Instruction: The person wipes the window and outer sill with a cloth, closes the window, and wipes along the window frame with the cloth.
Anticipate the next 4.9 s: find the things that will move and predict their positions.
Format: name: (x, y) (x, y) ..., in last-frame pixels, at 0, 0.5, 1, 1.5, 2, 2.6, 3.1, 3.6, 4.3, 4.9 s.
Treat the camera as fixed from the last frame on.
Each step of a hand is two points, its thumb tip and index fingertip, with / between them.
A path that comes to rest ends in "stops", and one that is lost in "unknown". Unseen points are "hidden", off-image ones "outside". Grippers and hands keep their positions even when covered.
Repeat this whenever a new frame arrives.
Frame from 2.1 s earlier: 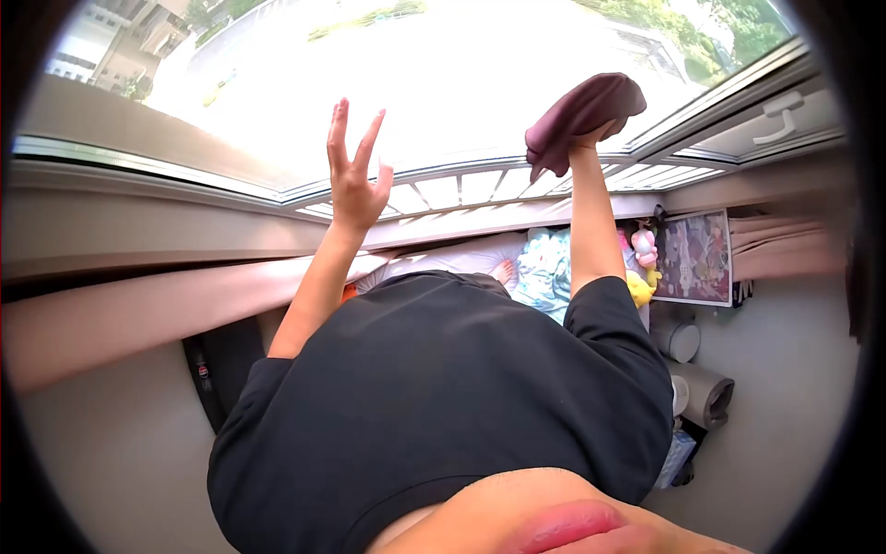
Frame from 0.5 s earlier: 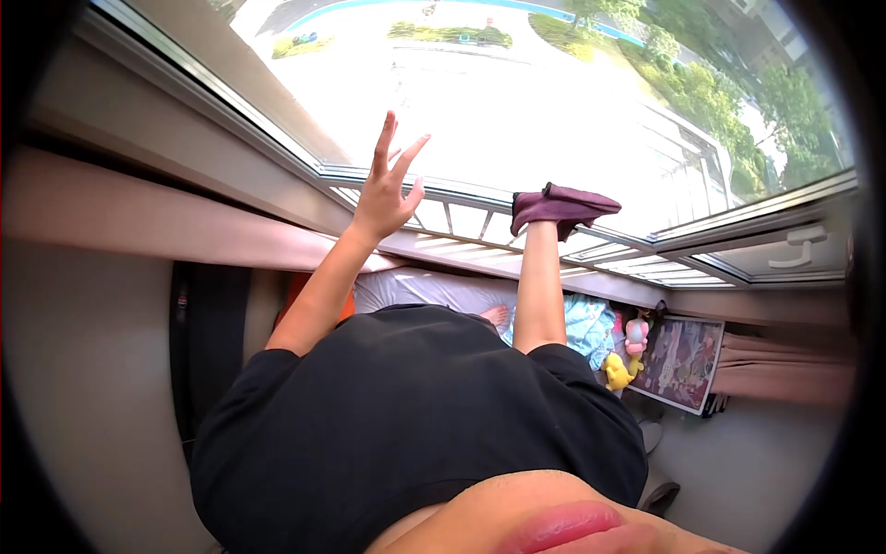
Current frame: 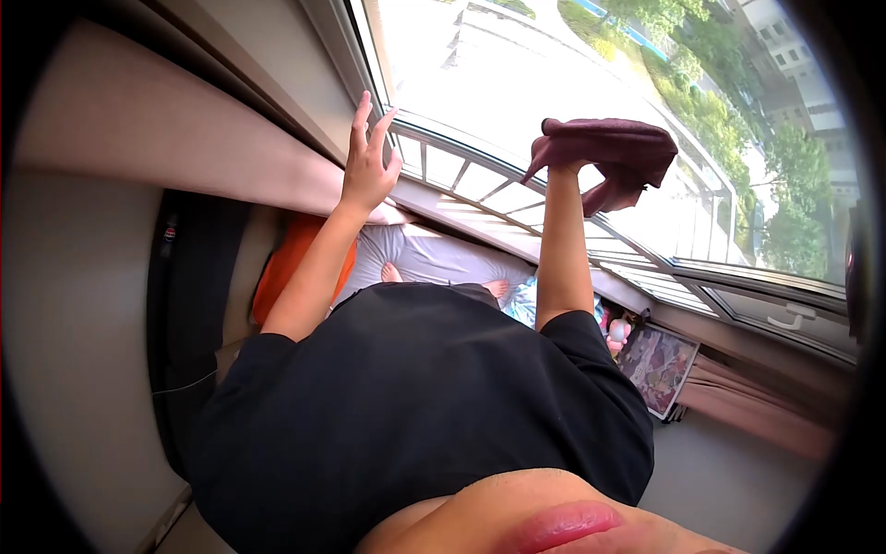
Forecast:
maroon cleaning cloth: (612, 152) (429, 74) (391, 134) (464, 146) (504, 149) (364, 124) (362, 138) (380, 99) (389, 125) (388, 135)
left hand: (394, 148)/(398, 111) (346, 142)/(347, 114) (346, 131)/(348, 113) (389, 117)/(390, 104) (380, 118)/(387, 105) (335, 153)/(332, 139) (333, 175)/(320, 155) (342, 156)/(332, 147) (351, 151)/(359, 144) (351, 164)/(361, 162)
right hand: (577, 114)/(564, 112) (405, 72)/(408, 56) (374, 125)/(374, 104) (455, 144)/(465, 121) (516, 151)/(511, 131) (349, 102)/(354, 81) (346, 118)/(352, 98) (364, 104)/(366, 88) (368, 129)/(373, 111) (375, 154)/(375, 140)

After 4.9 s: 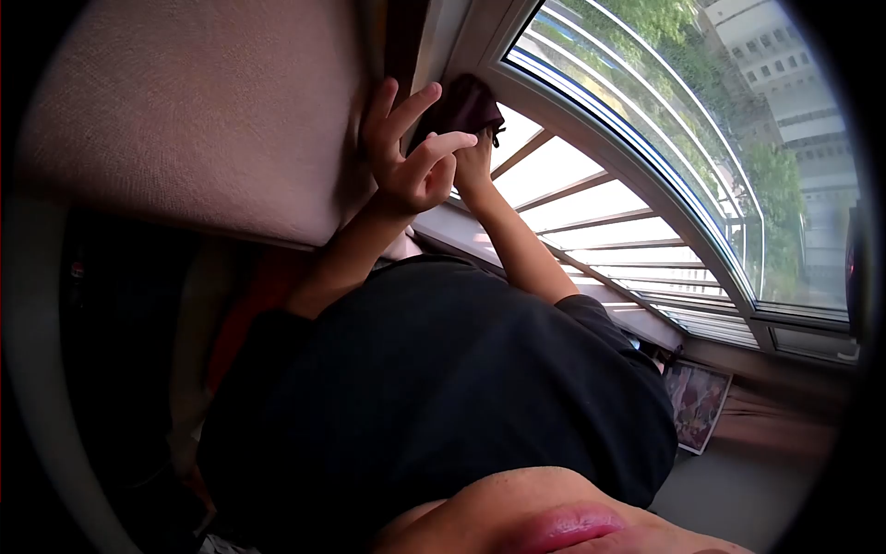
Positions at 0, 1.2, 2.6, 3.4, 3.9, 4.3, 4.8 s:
maroon cleaning cloth: (465, 111) (463, 152) (475, 143) (485, 161) (460, 190) (453, 211) (453, 210)
left hand: (434, 140)/(467, 138) (454, 195)/(457, 172) (480, 182)/(487, 139) (493, 182)/(502, 165) (455, 213)/(463, 190) (443, 226)/(448, 205) (466, 208)/(452, 191)
right hand: (434, 142)/(436, 116) (472, 179)/(469, 156) (466, 175)/(473, 146) (503, 206)/(509, 179) (482, 232)/(472, 216) (488, 252)/(479, 239) (486, 250)/(477, 237)

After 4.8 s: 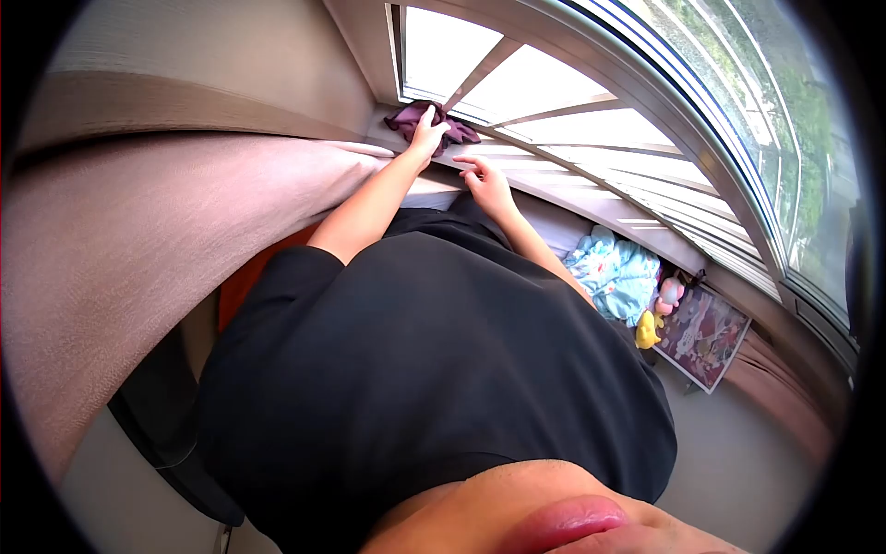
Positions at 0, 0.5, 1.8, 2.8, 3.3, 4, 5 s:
maroon cleaning cloth: (433, 126) (461, 125) (561, 124) (542, 113) (480, 132) (483, 126) (602, 126)
left hand: (447, 123)/(431, 104) (478, 138)/(478, 136) (562, 128)/(564, 91) (531, 118)/(534, 125) (461, 149)/(465, 153) (435, 150)/(445, 150) (540, 133)/(550, 135)
right hand: (469, 177)/(457, 163) (476, 121)/(460, 121) (586, 154)/(565, 113) (511, 151)/(543, 113) (454, 150)/(468, 122) (481, 151)/(502, 125) (563, 128)/(581, 113)

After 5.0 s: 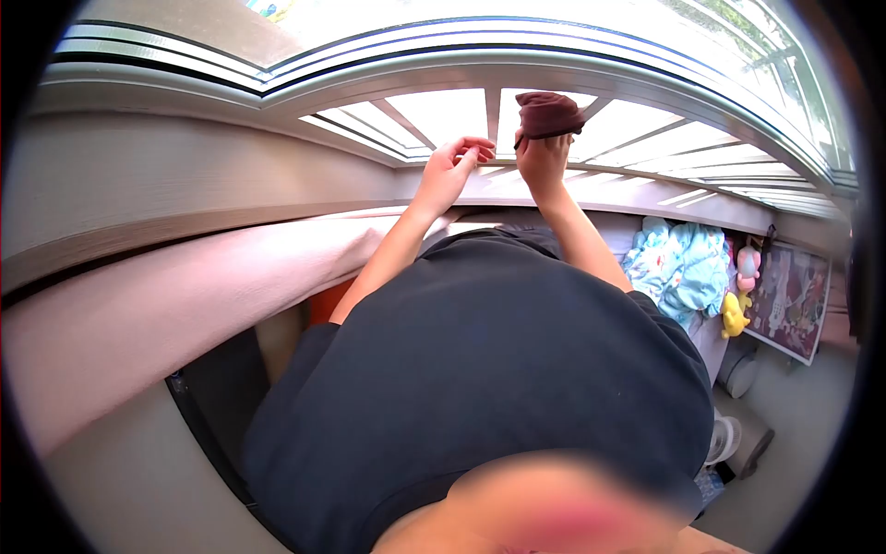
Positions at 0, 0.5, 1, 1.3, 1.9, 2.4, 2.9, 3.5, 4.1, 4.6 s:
maroon cleaning cloth: (550, 115) (520, 114) (517, 147) (516, 158) (542, 138) (583, 128) (634, 126) (590, 148) (556, 166) (568, 161)
left hand: (478, 151)/(492, 148) (478, 162)/(489, 158) (466, 135)/(472, 116) (472, 131)/(468, 119) (479, 138)/(463, 121) (464, 153)/(470, 138) (527, 166)/(545, 153) (509, 167)/(527, 144) (550, 183)/(565, 171) (563, 170)/(574, 153)
right hand: (517, 134)/(520, 114) (495, 136)/(493, 116) (503, 160)/(496, 144) (517, 177)/(506, 165) (533, 156)/(538, 145) (562, 127)/(570, 112) (600, 125)/(611, 107) (570, 151)/(579, 136) (534, 164)/(544, 160) (566, 165)/(559, 161)

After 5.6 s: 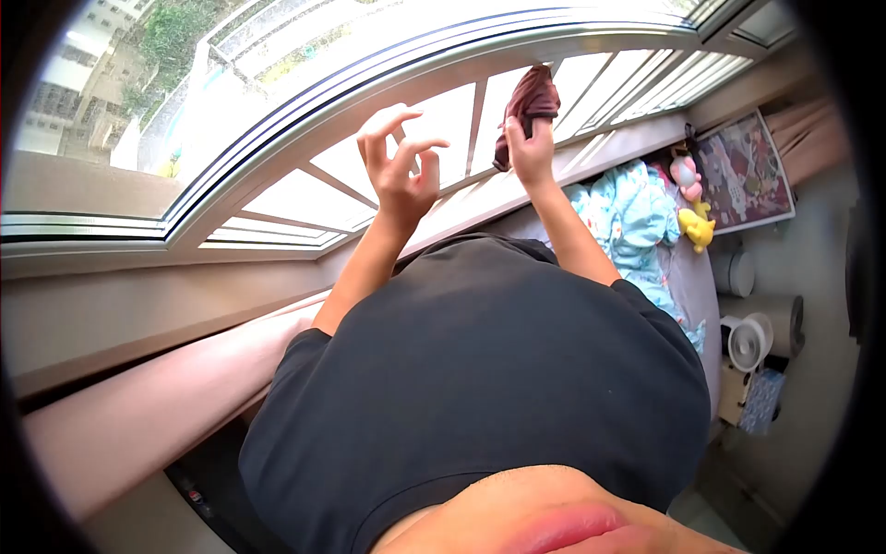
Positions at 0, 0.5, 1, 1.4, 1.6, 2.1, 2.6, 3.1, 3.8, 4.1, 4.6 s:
maroon cleaning cloth: (530, 105) (496, 117) (482, 171) (500, 117) (500, 123) (491, 181) (491, 180) (486, 181) (540, 103) (551, 105) (561, 107)
left hand: (422, 147)/(443, 146) (465, 92)/(485, 79) (469, 87)/(484, 84) (477, 81)/(480, 86) (479, 79)/(480, 84) (467, 81)/(475, 86) (470, 81)/(474, 87) (474, 81)/(471, 88) (477, 83)/(473, 94) (470, 84)/(471, 96) (470, 80)/(474, 95)
right hand: (505, 124)/(513, 111) (462, 144)/(465, 116) (469, 196)/(466, 174) (463, 132)/(469, 104) (457, 132)/(462, 112) (482, 194)/(486, 176) (482, 177)/(490, 172) (469, 168)/(474, 170) (514, 108)/(515, 97) (542, 99)/(551, 85) (540, 100)/(546, 90)

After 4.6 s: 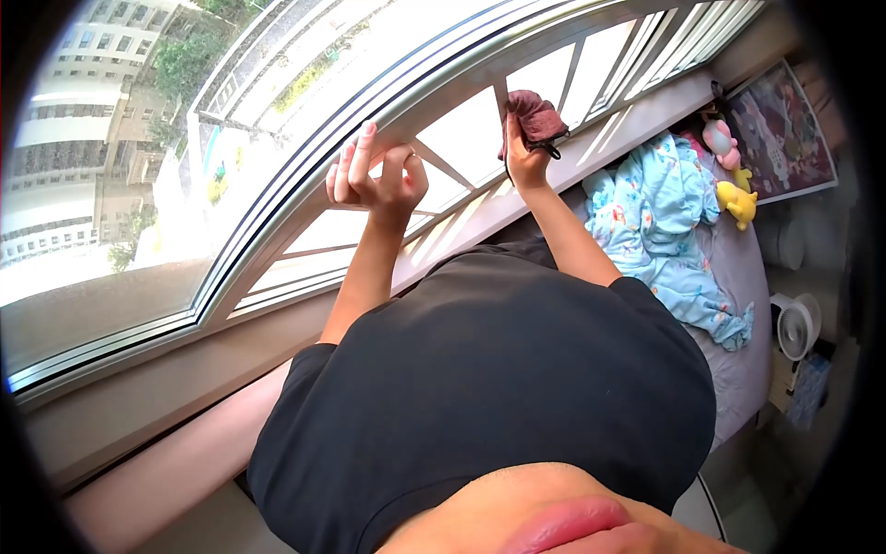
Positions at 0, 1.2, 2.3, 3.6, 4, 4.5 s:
maroon cleaning cloth: (534, 120) (535, 163) (528, 168) (560, 108) (563, 101) (552, 154)
left hand: (394, 148)/(405, 161) (518, 79)/(517, 40) (512, 73)/(526, 46) (523, 85)/(530, 43) (523, 92)/(529, 44) (518, 97)/(525, 50)
right hand: (508, 118)/(512, 104) (524, 164)/(524, 159) (530, 180)/(535, 171) (520, 126)/(519, 105) (510, 117)/(514, 103) (516, 140)/(525, 127)

